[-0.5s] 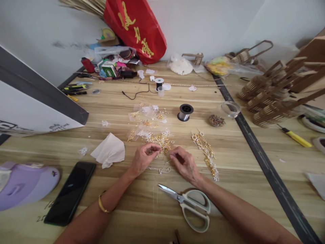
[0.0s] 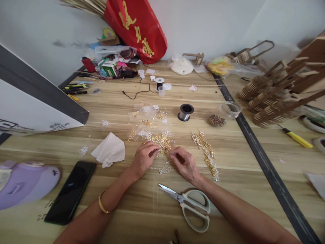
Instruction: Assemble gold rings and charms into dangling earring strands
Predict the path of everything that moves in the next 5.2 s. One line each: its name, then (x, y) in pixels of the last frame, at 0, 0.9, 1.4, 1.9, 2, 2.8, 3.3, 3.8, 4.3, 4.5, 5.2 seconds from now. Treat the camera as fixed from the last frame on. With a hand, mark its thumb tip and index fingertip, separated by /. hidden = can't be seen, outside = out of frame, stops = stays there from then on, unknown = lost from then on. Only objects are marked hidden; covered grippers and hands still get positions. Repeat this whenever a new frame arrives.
left hand: (158, 150)/(162, 149) (162, 161)/(161, 163) (157, 149)/(159, 151) (158, 150)/(159, 152) (159, 151)/(159, 153) (159, 152)/(159, 154) (158, 151)/(159, 153) (157, 150)/(158, 152) (158, 150)/(158, 150) (158, 150)/(159, 149) (158, 151)/(159, 153)
right hand: (171, 156)/(170, 158) (173, 155)/(171, 156) (176, 150)/(175, 153) stops

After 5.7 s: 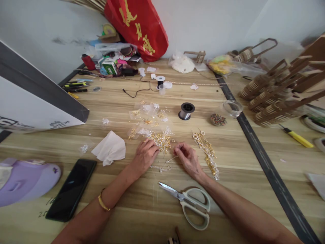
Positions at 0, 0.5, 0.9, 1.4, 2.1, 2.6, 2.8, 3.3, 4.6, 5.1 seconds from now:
left hand: (159, 150)/(159, 153) (159, 149)/(158, 152) (158, 148)/(158, 150) (160, 150)/(161, 151) (161, 150)/(162, 151) (161, 150)/(160, 152) (160, 150)/(160, 152) (160, 147)/(160, 148) (165, 153)/(165, 154) (165, 154)/(165, 154)
right hand: (176, 149)/(175, 152) (175, 149)/(175, 152) (176, 149)/(175, 152) (176, 149)/(175, 153) (176, 149)/(175, 152) (175, 149)/(175, 153) (175, 149)/(175, 152) (175, 149)/(175, 153) (171, 158)/(170, 160) (171, 158)/(170, 160)

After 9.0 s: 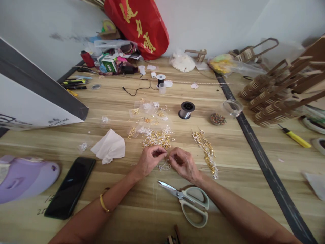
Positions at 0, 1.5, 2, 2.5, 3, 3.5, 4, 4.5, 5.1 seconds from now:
left hand: (166, 155)/(167, 155) (168, 155)/(168, 156) (167, 153)/(167, 156) (162, 148)/(162, 151) (164, 149)/(163, 152) (167, 153)/(167, 156) (167, 154)/(167, 156) (166, 152)/(166, 155) (153, 141)/(154, 143)
right hand: (170, 158)/(170, 160) (169, 158)/(169, 160) (169, 158)/(168, 159) (173, 153)/(169, 153) (171, 156)/(169, 153) (169, 158)/(168, 158) (168, 160)/(167, 156) (170, 157)/(167, 157) (170, 149)/(171, 152)

